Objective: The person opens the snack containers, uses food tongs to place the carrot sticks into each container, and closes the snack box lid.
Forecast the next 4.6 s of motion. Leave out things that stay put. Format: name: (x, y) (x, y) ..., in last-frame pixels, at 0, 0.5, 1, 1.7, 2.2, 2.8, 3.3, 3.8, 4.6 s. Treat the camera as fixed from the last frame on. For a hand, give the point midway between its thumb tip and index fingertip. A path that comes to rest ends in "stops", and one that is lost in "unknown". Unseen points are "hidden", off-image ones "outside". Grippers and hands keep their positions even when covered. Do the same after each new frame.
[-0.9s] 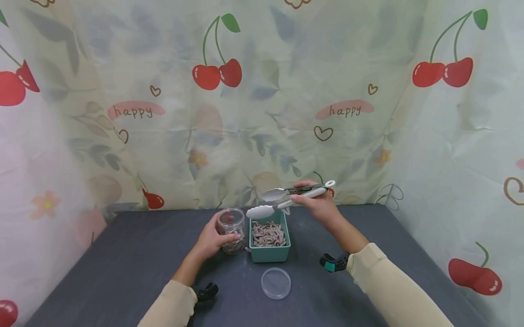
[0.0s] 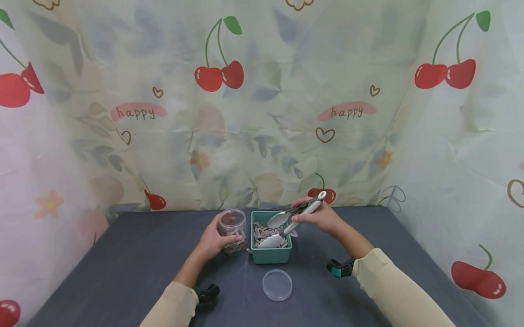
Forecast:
metal tongs with white tips: (294, 220) (296, 216) (297, 217) (294, 219) (294, 221) (291, 218) (291, 217) (294, 217) (298, 205)
bunch of pinkish snack sticks: hidden hidden hidden hidden hidden hidden (267, 227) (267, 225) (266, 212)
right hand: (292, 210) (293, 209) (293, 213) (292, 213) (292, 215) (289, 212) (291, 211) (292, 210) (297, 200)

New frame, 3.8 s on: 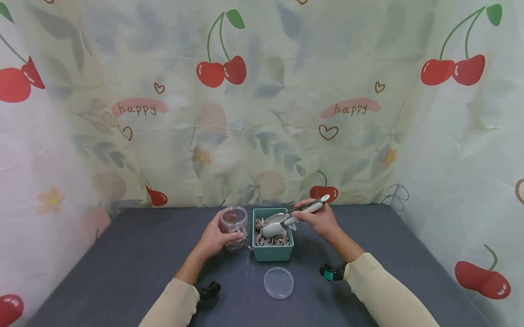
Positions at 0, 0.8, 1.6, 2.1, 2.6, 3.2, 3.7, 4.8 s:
metal tongs with white tips: (296, 215) (300, 203) (296, 193) (276, 191) (268, 199) (265, 199) (273, 194) (297, 194)
bunch of pinkish snack sticks: (269, 223) (267, 210) (260, 198) (241, 197) (234, 206) (234, 210) hidden hidden
right hand: (294, 208) (299, 198) (295, 188) (276, 186) (269, 193) (266, 194) (273, 189) (297, 189)

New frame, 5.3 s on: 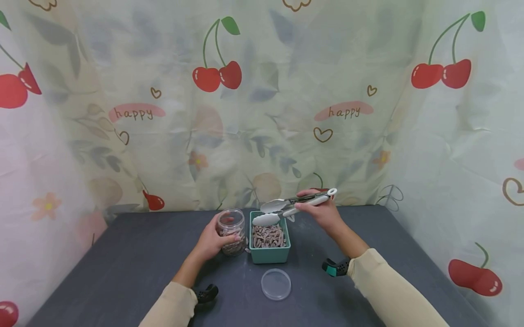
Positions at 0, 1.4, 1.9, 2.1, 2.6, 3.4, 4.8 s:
metal tongs with white tips: (295, 204) (287, 219) (285, 218) (284, 216) (283, 215) (286, 215) (295, 199)
bunch of pinkish snack sticks: hidden hidden hidden hidden (260, 226) (261, 224) (261, 204)
right hand: (295, 199) (284, 211) (284, 210) (284, 209) (283, 209) (285, 209) (294, 192)

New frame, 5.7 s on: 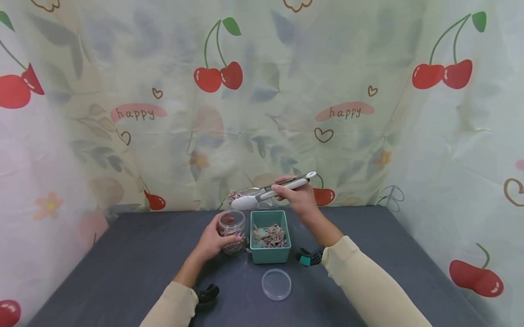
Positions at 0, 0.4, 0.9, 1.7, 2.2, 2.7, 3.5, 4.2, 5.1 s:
metal tongs with white tips: (273, 191) (265, 195) (264, 199) (265, 199) (264, 198) (268, 195) (291, 196) (298, 206) (292, 214)
bunch of pinkish snack sticks: (237, 196) (229, 203) (230, 209) (230, 211) (231, 225) hidden hidden hidden hidden
right hand: (274, 184) (265, 189) (265, 193) (265, 193) (265, 193) (270, 189) (292, 191) (299, 199) (291, 206)

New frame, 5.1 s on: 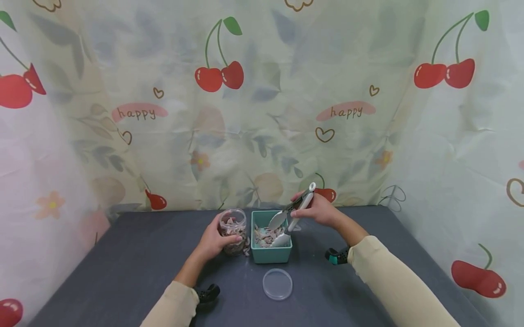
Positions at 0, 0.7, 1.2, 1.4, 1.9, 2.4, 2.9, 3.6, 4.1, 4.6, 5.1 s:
metal tongs with white tips: (293, 213) (290, 213) (290, 217) (291, 217) (293, 215) (297, 207) (293, 195) (276, 189) (264, 194) stops
bunch of pinkish snack sticks: hidden hidden hidden hidden (268, 228) (268, 218) (261, 204) (243, 197) (233, 205) (232, 216) (234, 225)
right hand: (292, 206) (288, 205) (289, 211) (290, 210) (292, 209) (296, 200) (293, 190) (277, 182) (266, 188) stops

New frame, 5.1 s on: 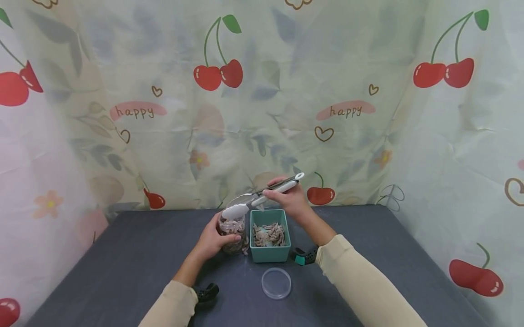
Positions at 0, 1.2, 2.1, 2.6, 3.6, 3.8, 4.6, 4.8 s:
metal tongs with white tips: (263, 195) (296, 199) (294, 207) (294, 207) (291, 209) stops
right hand: (267, 188) (297, 192) (293, 198) (291, 199) stops

